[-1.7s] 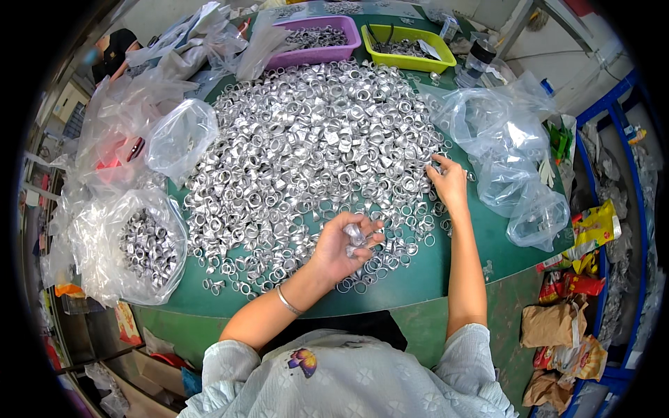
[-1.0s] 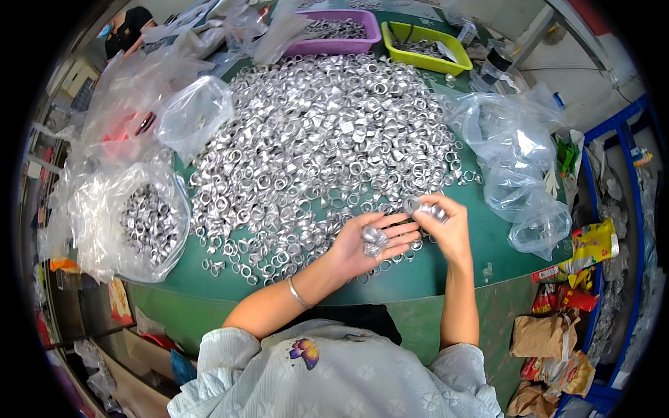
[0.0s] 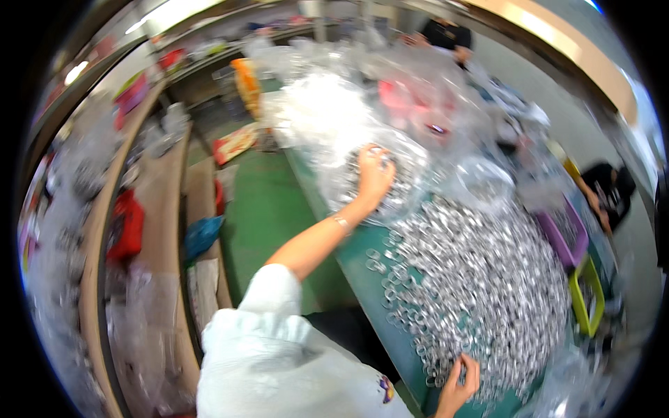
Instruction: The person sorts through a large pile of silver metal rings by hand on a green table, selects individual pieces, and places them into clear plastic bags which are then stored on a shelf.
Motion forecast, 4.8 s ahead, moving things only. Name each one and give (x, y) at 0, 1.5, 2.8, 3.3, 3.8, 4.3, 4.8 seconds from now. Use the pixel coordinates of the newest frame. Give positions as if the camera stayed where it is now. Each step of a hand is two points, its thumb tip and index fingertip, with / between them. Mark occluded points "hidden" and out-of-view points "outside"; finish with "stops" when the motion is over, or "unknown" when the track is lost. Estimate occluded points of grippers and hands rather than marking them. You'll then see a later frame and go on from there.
left hand: (389, 168)/(385, 155) (294, 306)/(282, 297) (291, 310)/(288, 297) (290, 308)/(284, 299) (287, 307)/(281, 299) (288, 309)/(281, 301) (283, 312)/(278, 305)
right hand: (458, 364)/(463, 357) (287, 301)/(287, 294) (289, 272)/(297, 271) (293, 265)/(302, 261) (302, 261)/(309, 255) (305, 260)/(312, 254) (297, 260)/(304, 256)

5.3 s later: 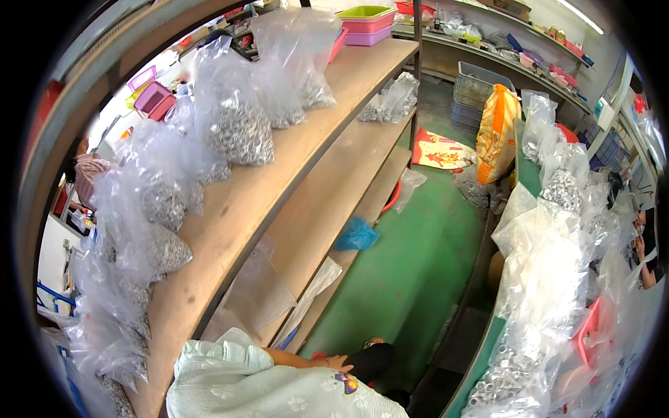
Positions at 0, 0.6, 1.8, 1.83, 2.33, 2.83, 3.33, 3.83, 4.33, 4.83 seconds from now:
small clear bag of rings: hidden hidden (383, 119) (382, 120) (381, 124) (385, 132) (385, 126) (401, 104) (420, 78) (416, 60)
small clear bag of rings: hidden hidden (396, 110) (396, 110) (394, 115) (408, 119) (409, 121) (425, 106) (451, 77) (447, 60)
left hand: (353, 368)/(346, 357) (356, 323)/(352, 320) (377, 118)/(371, 118) (374, 118)/(370, 118) (372, 122)/(371, 123) (382, 130)/(378, 132) (385, 124)/(382, 128) (405, 106)/(403, 110) (427, 83)/(429, 85) (425, 65)/(427, 67)
right hand: (406, 359)/(411, 360) (434, 324)/(426, 333) (400, 124)/(404, 120) (398, 123)/(402, 120) (397, 124)/(394, 125) (412, 130)/(410, 129) (416, 135)/(413, 134) (436, 122)/(434, 120) (468, 93)/(462, 92) (465, 78)/(461, 76)

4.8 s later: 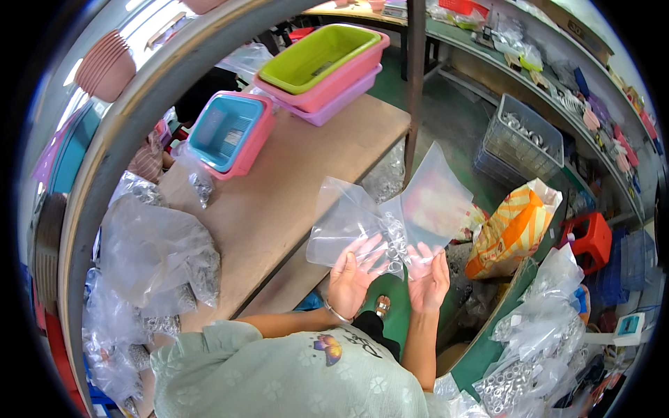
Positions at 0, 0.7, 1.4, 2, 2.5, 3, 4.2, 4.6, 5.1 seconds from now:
small clear bag of rings: (346, 225) (270, 207) hidden hidden hidden hidden hidden hidden hidden
small clear bag of rings: (425, 209) (284, 188) hidden hidden hidden hidden hidden hidden hidden
left hand: (349, 254)/(366, 237) (286, 234)/(298, 218) (231, 274)/(221, 260) (232, 287)/(231, 277) (241, 276)/(243, 267) (243, 271)/(245, 262) (303, 276)/(309, 260) (323, 290)/(341, 279) (294, 326)/(302, 317)
right hand: (440, 256)/(435, 248) (302, 258)/(294, 207) (177, 164)/(173, 161) (209, 181)/(209, 180) (216, 183)/(216, 182) (215, 186)/(216, 185) (264, 301)/(269, 291) (304, 300)/(309, 301) (365, 219)/(374, 217)

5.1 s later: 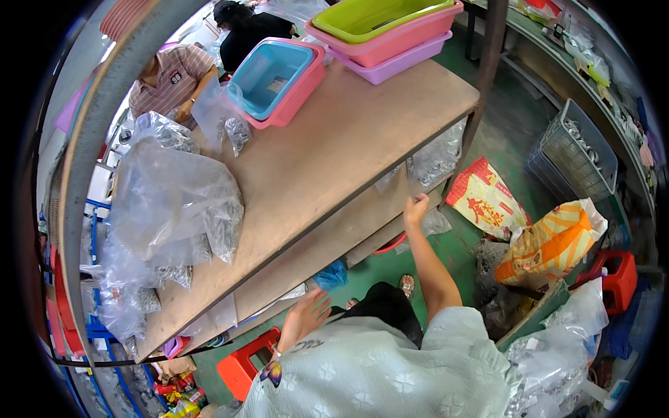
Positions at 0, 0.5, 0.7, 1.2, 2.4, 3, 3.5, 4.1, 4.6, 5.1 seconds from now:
small clear bag of metal pieces: (429, 166) (422, 172) (422, 179) (415, 200) (407, 229) (432, 167) (428, 172) hidden hidden hidden
clear bag with a few rings: (390, 177) (390, 177) (390, 177) (390, 177) (390, 177) (390, 177) (397, 185) (418, 182) (381, 217) (368, 226)
left hand: (311, 296)/(321, 288) (290, 303)/(298, 297) (295, 298)/(304, 292) (312, 295)/(323, 290) (330, 275)/(334, 269) (315, 291)/(320, 287) (314, 294)/(319, 291) (340, 274)/(346, 269) (389, 253)/(397, 240) (377, 254)/(382, 246)
right hand: (409, 195)/(418, 194) (423, 179)/(422, 179) (429, 186)/(427, 184) (449, 213)/(439, 202) (408, 230)/(400, 230) (409, 183)/(425, 182) (400, 178)/(398, 175) (433, 204)/(422, 205) (437, 235)/(429, 244) (430, 235)/(417, 234)

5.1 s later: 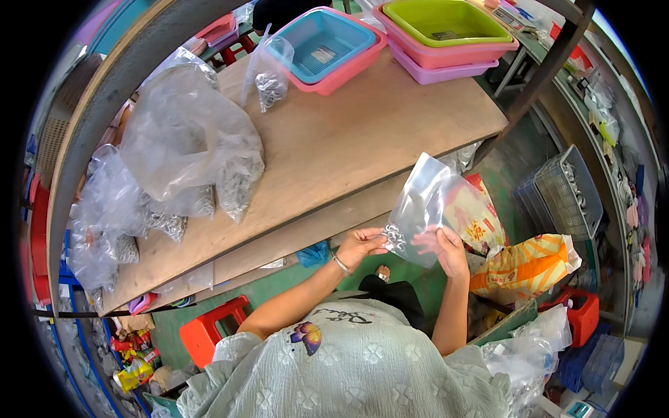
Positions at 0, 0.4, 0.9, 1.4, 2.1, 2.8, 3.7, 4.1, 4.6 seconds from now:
clear bag with a few rings: (420, 210) (416, 217) (343, 221) (151, 286) (86, 173) (96, 161) (90, 162) (69, 244) hidden
left hand: (384, 239)/(389, 232) (395, 247)/(403, 233) (350, 239)/(357, 235) (181, 284)/(184, 268) (221, 337)/(222, 331) (233, 341)/(234, 336) (234, 341)/(234, 336) (223, 343)/(223, 338) (207, 376)/(196, 362)
right hand: (438, 231)/(425, 228) (442, 226)/(431, 222) (386, 222)/(380, 224) (168, 234)/(179, 237) (86, 162)/(90, 159) (96, 143)/(95, 148) (90, 148)/(94, 144) (92, 268)/(86, 257) (208, 398)/(213, 392)

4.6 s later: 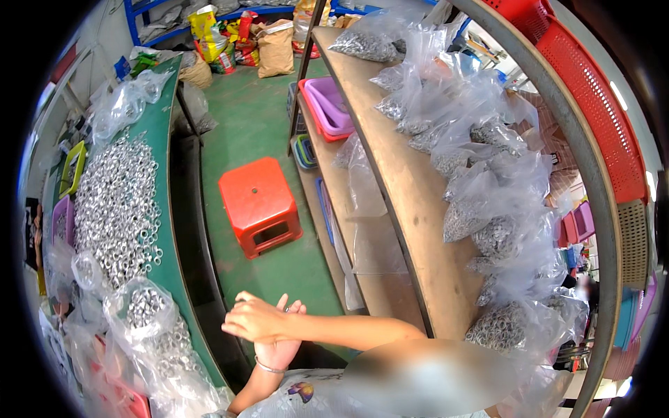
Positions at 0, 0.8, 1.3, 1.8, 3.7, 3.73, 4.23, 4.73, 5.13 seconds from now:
left hand: (260, 311)/(282, 296) (186, 283)/(197, 264) (156, 245)/(151, 240) (145, 200)/(137, 199) (139, 206)/(137, 204) (139, 206)/(137, 204) (138, 185)/(132, 189) (145, 200)/(141, 201) (138, 214)/(133, 215)
right hand: (229, 328)/(237, 326) (184, 284)/(183, 280) (169, 191)/(170, 190) (139, 180)/(134, 179) (136, 175)/(134, 174) (136, 172)/(134, 171) (132, 171)/(132, 180) (141, 192)/(139, 193) (141, 199)/(140, 195)

